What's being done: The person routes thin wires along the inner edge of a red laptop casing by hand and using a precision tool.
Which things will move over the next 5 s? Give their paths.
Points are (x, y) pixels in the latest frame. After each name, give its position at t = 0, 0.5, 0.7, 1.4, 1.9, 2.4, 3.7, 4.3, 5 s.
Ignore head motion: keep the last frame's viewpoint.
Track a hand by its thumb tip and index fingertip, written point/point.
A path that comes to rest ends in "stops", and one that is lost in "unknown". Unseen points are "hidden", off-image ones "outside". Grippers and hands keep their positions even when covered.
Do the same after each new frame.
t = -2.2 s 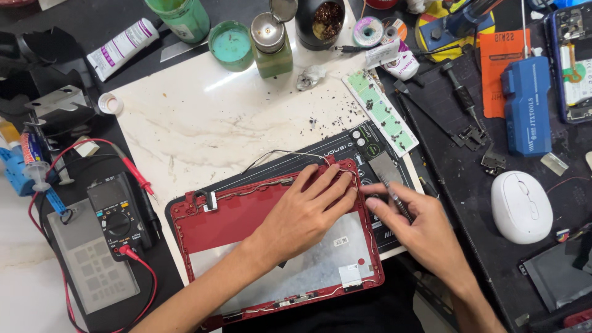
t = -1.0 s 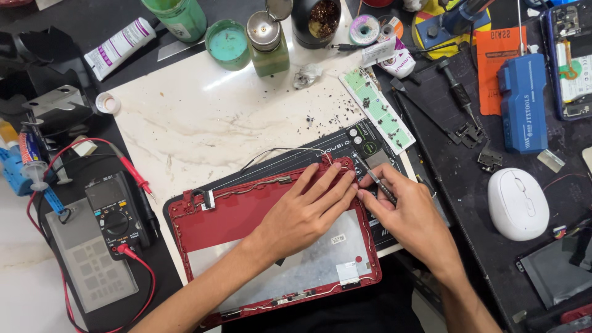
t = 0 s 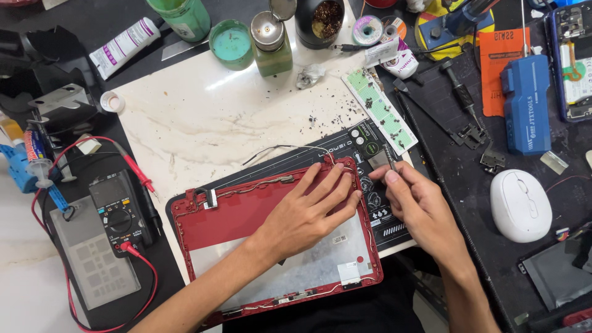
slim metal precision tool: (392, 166) (391, 160) (403, 162) (409, 155) stops
thin black and white wires: (296, 146) (295, 146) (297, 147) (297, 148) (296, 148) (288, 147) (278, 178) (276, 177) (287, 161)
left hand: (336, 212)/(355, 192) (333, 212)/(353, 192) (333, 213)/(354, 192) (330, 209)/(357, 197) (333, 202)/(357, 194) (331, 180)/(344, 151) (332, 183)/(339, 168) (348, 169)/(338, 163) (348, 175)/(339, 167)
right hand: (388, 175)/(371, 178) (393, 171)/(370, 179) (408, 176)/(391, 164) (406, 155)/(411, 145) stops

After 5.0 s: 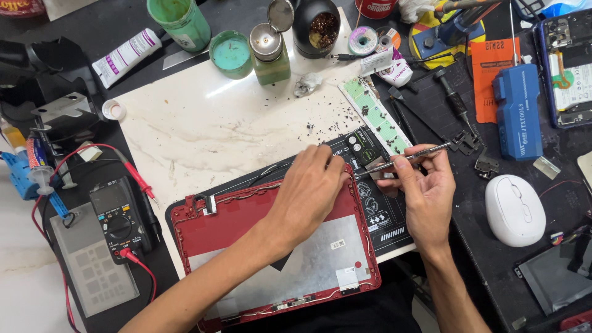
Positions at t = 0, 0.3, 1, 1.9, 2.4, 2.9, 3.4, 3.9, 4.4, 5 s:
thin black and white wires: (285, 165) (288, 165) (285, 182) (294, 187) (289, 183) (287, 183) (288, 184) (286, 205) (284, 202) (286, 218)
left hand: (345, 178)/(336, 171) (330, 190)/(337, 174) (324, 202)/(339, 183) (324, 209)/(337, 195) (323, 210)/(336, 186) (321, 208)/(332, 191) (322, 208)/(334, 183) (321, 215)/(336, 180) (318, 216)/(335, 177) (326, 213)/(335, 185)

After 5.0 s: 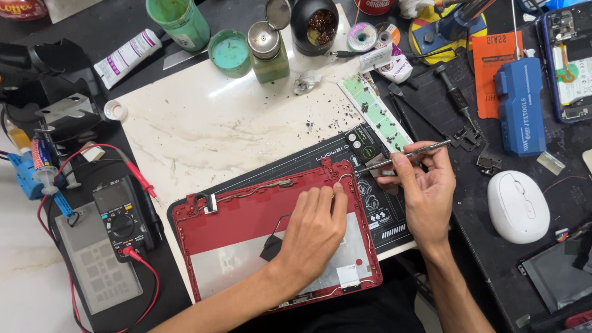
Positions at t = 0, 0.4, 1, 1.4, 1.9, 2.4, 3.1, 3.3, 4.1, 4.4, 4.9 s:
slim metal precision tool: (403, 156) (404, 157) (404, 157) (404, 157) (405, 157) (405, 158) (404, 157) (404, 157) (403, 156) (403, 155) (402, 183)
thin black and white wires: (285, 216) (280, 211) (273, 197) (276, 195) (277, 181) (272, 185) (274, 185) (272, 187) (320, 169) stops
left hand: (325, 211)/(334, 183) (321, 209)/(329, 179) (314, 197)/(329, 179) (330, 187)/(331, 176) (321, 184)/(331, 173) (312, 192)/(328, 177) (327, 197)/(333, 183) (324, 198)/(327, 189) (325, 173)/(320, 167) (324, 175)/(317, 169) (322, 177)/(315, 168)
right hand: (398, 155)/(405, 147) (398, 155)/(406, 146) (399, 155)/(406, 147) (398, 155)/(406, 147) (399, 155)/(405, 147) (399, 156)/(406, 146) (398, 156)/(404, 148) (398, 156)/(404, 148) (398, 157)/(404, 147) (399, 158)/(405, 148) (392, 191)/(381, 184)

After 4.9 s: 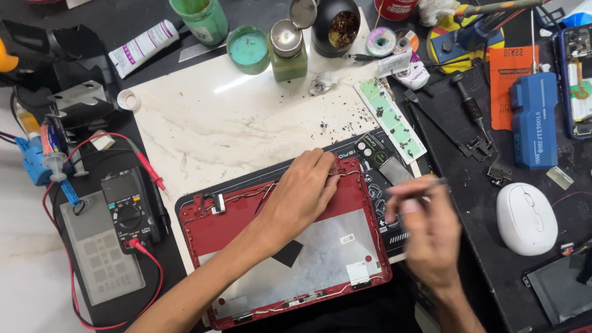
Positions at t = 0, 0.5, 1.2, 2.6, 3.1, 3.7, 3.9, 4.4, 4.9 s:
slim metal precision tool: (416, 191) (362, 216) (364, 216) (364, 219) (363, 217) stops
thin black and white wires: (331, 174) (333, 176) (334, 183) (331, 181) (331, 177) (331, 167) stops
left hand: (335, 181)/(329, 171) (335, 181)/(328, 173) (335, 188)/(329, 184) (336, 185)/(329, 184) (333, 181)/(328, 178) (326, 161)/(320, 158) (326, 157)/(317, 151) (337, 157)/(328, 151) (330, 157)/(323, 151)
right hand: (406, 198)/(396, 191) (344, 219)/(345, 176) (344, 216)/(349, 173) (345, 216)/(342, 180) (344, 217)/(342, 178) (345, 217)/(340, 179) (346, 217)/(340, 179) (344, 217)/(338, 175) (344, 213)/(339, 171)

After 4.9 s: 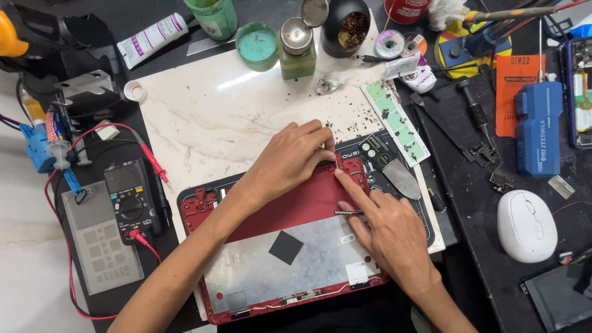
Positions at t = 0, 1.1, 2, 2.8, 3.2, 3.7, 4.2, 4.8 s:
red laptop casing: (285, 240) (283, 241) (281, 251) (285, 257) (284, 272) (269, 270) (260, 211) (258, 203)
slim metal precision tool: (361, 213) (358, 212) (357, 218) (357, 224) (363, 234) (376, 227) (363, 182) hidden
thin black and white wires: (335, 163) (332, 161) (302, 154) (305, 154) (302, 166) (242, 161) (178, 155) (178, 155)
left hand: (333, 155)/(325, 149) (326, 160)/(319, 153) (291, 212)/(270, 170) (296, 213)/(271, 185) (290, 222)/(262, 204) (264, 219)/(255, 209) (203, 186)/(206, 184) (214, 192)/(200, 179)
right hand: (344, 212)/(341, 169) (346, 216)/(341, 170) (342, 219)/(337, 176) (344, 227)/(334, 181) (341, 235)/(337, 189) (351, 230)/(348, 187) (375, 199)/(364, 173) (337, 195)/(330, 175)

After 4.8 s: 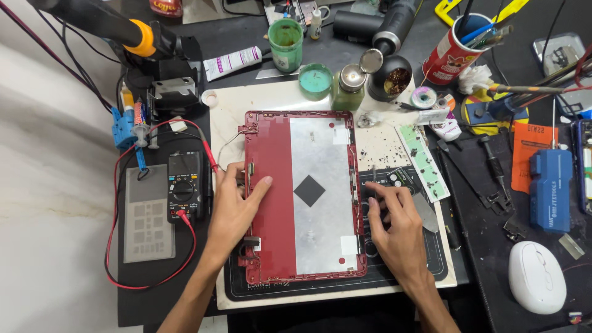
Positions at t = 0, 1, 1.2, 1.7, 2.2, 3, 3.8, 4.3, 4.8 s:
red laptop casing: (302, 197) (306, 189) (306, 189) (312, 183) (311, 180) (312, 185) (312, 186) (312, 189) (307, 196)
left hand: (267, 180)/(254, 169) (266, 180)/(237, 145) (300, 172)/(298, 138) (323, 160)/(353, 142) (332, 155)/(355, 143) (327, 148)/(353, 126) (331, 154)/(355, 130) stops
right hand: (371, 203)/(368, 185) (355, 195)/(364, 167) (354, 193)/(360, 163) (351, 183)/(365, 150) (353, 184)/(367, 149) (350, 189)/(365, 157) (350, 190)/(369, 153) (348, 190)/(362, 152) (345, 193)/(365, 153)

